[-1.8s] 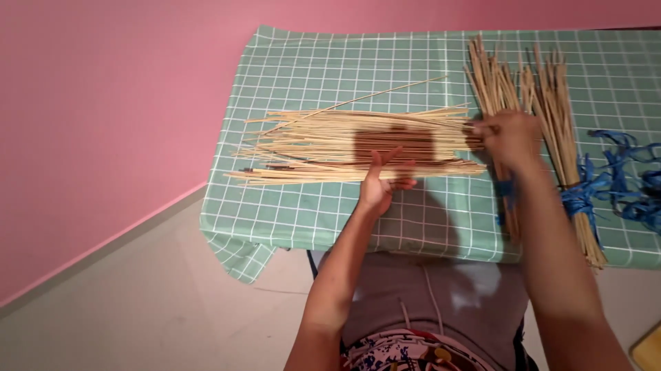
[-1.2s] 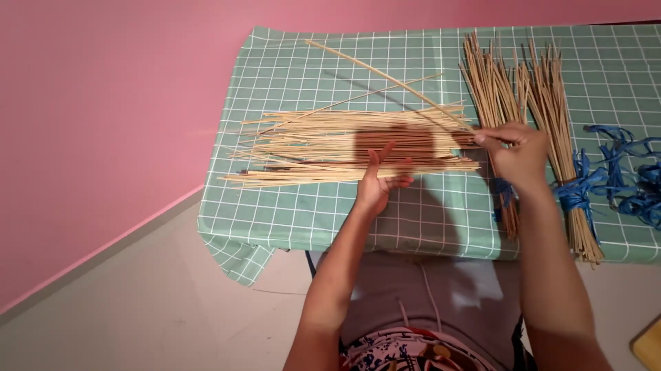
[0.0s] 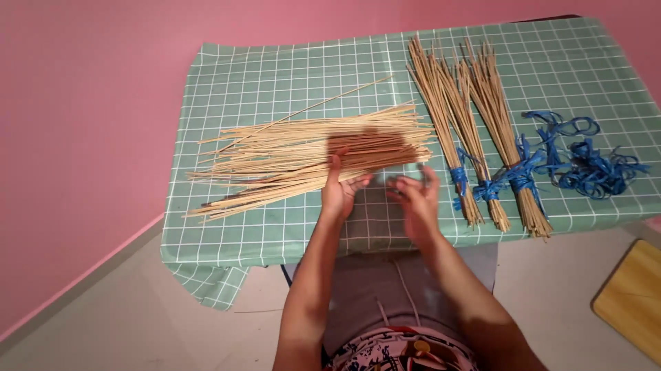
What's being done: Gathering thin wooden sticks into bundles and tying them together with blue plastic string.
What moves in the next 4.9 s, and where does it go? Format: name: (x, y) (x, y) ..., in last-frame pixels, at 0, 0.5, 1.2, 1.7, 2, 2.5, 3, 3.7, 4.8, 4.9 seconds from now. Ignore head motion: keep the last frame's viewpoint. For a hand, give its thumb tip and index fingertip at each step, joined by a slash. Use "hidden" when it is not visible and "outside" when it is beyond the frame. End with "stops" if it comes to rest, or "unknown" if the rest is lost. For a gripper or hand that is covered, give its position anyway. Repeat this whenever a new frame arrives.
thin wooden stick: hidden hidden hidden hidden hidden (334, 122) (309, 160) hidden hidden hidden
left hand: (332, 156)/(346, 150) (347, 167)/(357, 161) (347, 171)/(352, 152) (341, 174)/(346, 154) (344, 178)/(346, 153) (346, 175)/(347, 152) (345, 164)/(342, 146) (323, 161)/(337, 150) (329, 165)/(341, 171) (333, 165)/(343, 170)
right hand: (400, 184)/(424, 167) (458, 147)/(420, 150) (445, 156)/(421, 164) (438, 117)/(438, 102) (392, 127)/(386, 126) (398, 132)/(391, 131) (393, 157)/(387, 154) (380, 177)/(387, 174) (428, 137)/(427, 129) (425, 130)/(420, 122)

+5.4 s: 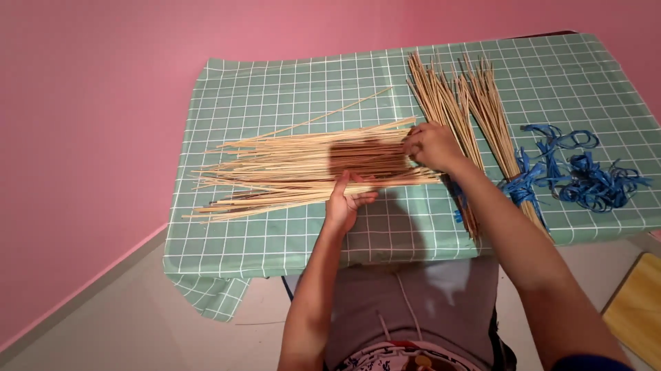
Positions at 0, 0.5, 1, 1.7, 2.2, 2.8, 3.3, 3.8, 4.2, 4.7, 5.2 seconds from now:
thin wooden stick: hidden hidden hidden hidden hidden hidden hidden (350, 150) (377, 155) (367, 166) (360, 173)
left hand: (342, 172)/(357, 181) (341, 170)/(355, 162) (341, 168)/(353, 159) (341, 171)/(357, 165) (342, 173)/(359, 177) (340, 173)/(352, 185) (343, 174)/(354, 185) (339, 170)/(353, 163) (336, 171)/(351, 162) (335, 171)/(353, 164) (338, 170)/(348, 162)
right hand: (410, 152)/(404, 153) (431, 151)/(426, 146) (429, 154)/(437, 153) (459, 154)/(426, 150) (463, 164)/(433, 170) (435, 150)/(439, 137) (414, 166)/(410, 164) (438, 140)/(433, 139) (479, 140)/(475, 147) (466, 151)/(468, 152) (463, 155)/(466, 157)

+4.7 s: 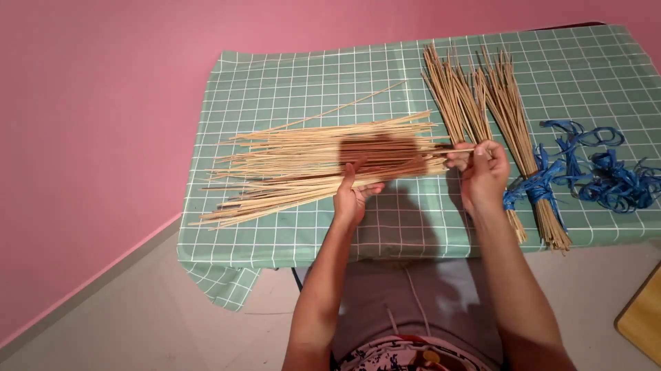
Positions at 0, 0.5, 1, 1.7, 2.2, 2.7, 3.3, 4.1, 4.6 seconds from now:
bunch of thin wooden sticks: (324, 189) (327, 188) (327, 187) (335, 187) (339, 188) (333, 186) stops
left hand: (344, 166)/(363, 158) (347, 164)/(358, 156) (350, 165)/(360, 157) (356, 167)/(369, 162) (365, 171)/(376, 174) (348, 165)/(363, 175) (364, 167)/(382, 176) (360, 165)/(371, 153) (349, 162)/(365, 157)
right hand: (480, 146)/(482, 147) (477, 150)/(480, 152) (479, 162)/(445, 160) (493, 157)/(445, 148) (477, 162)/(449, 162) (462, 158)/(468, 140) (429, 154)/(426, 154) (447, 163)/(442, 160) (412, 182)/(422, 192)

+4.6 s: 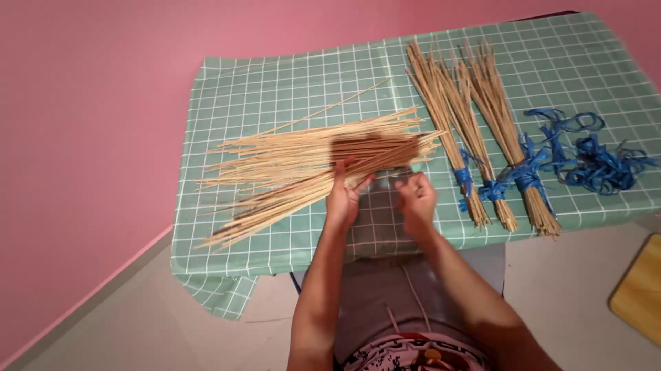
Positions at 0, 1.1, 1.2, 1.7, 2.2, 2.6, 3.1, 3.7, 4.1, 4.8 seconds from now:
left hand: (336, 163)/(351, 158) (349, 169)/(359, 168) (349, 169)/(358, 170) (347, 170)/(355, 177) (339, 166)/(342, 173) (348, 169)/(357, 179) (344, 167)/(361, 182) (342, 168)/(361, 181) (343, 168)/(360, 182) (339, 170)/(352, 158)
right hand: (399, 180)/(408, 190) (473, 154)/(431, 153) (472, 154)/(428, 150) (459, 163)/(432, 172) (420, 154)/(421, 171) (421, 151)/(429, 168) (425, 152)/(430, 174) (433, 130)/(435, 140) (406, 161)/(401, 159) (434, 161)/(430, 155)

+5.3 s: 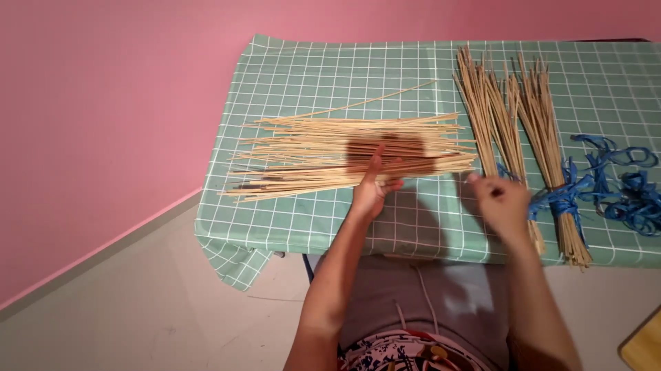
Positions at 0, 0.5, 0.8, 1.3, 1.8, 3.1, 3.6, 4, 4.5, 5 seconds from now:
bunch of thin wooden sticks: (352, 176) (357, 177) (352, 177) (353, 181) (348, 180) (334, 188) (318, 191) (303, 184) (294, 180) (334, 162)
blue plastic string: (609, 157) (609, 157) (609, 157) (609, 157) (609, 157) (478, 105) (405, 195) (389, 169) (375, 196) (436, 181)
left hand: (376, 158)/(381, 146) (374, 158)/(379, 146) (377, 159)/(388, 152) (380, 164)/(389, 182) (364, 163)/(378, 180) (379, 169)/(397, 191) (403, 173)/(411, 191) (361, 167)/(373, 171) (339, 160)/(353, 182) (404, 161)/(422, 161)
right hand: (473, 180)/(475, 188) (457, 149)/(452, 151) (474, 149)/(464, 145) (497, 168)/(472, 170) (514, 153)/(508, 145) (507, 106)/(503, 92) (428, 162)/(419, 166) (478, 134)/(468, 133) (497, 142)/(486, 124) (463, 162)/(449, 159)

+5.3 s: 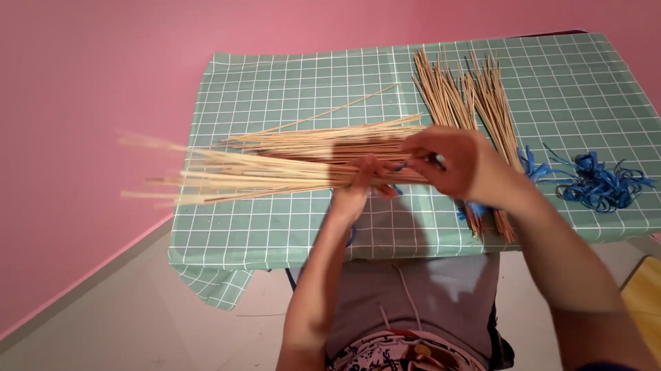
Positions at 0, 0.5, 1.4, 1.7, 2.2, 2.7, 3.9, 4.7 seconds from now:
bunch of thin wooden sticks: (294, 174) (322, 174) (315, 186) (315, 187) (337, 181) (337, 171) (315, 173) (309, 175)
blue plastic string: (390, 179) (382, 167) (400, 190) (394, 191) (369, 176) (358, 167) (377, 173) (362, 176)
left hand: (366, 155)/(382, 178) (326, 148)/(357, 163) (367, 173)/(389, 184) (373, 182)/(383, 187) (353, 168)/(373, 167) (339, 156)/(358, 153) (336, 145)/(348, 149) (328, 147)/(341, 149)
right hand: (411, 167)/(402, 152) (404, 191)/(406, 178) (396, 177)/(397, 177) (390, 172)/(392, 168) (513, 109)/(510, 94) (400, 181)/(396, 185) (413, 190)/(413, 201) (405, 182)/(403, 170)

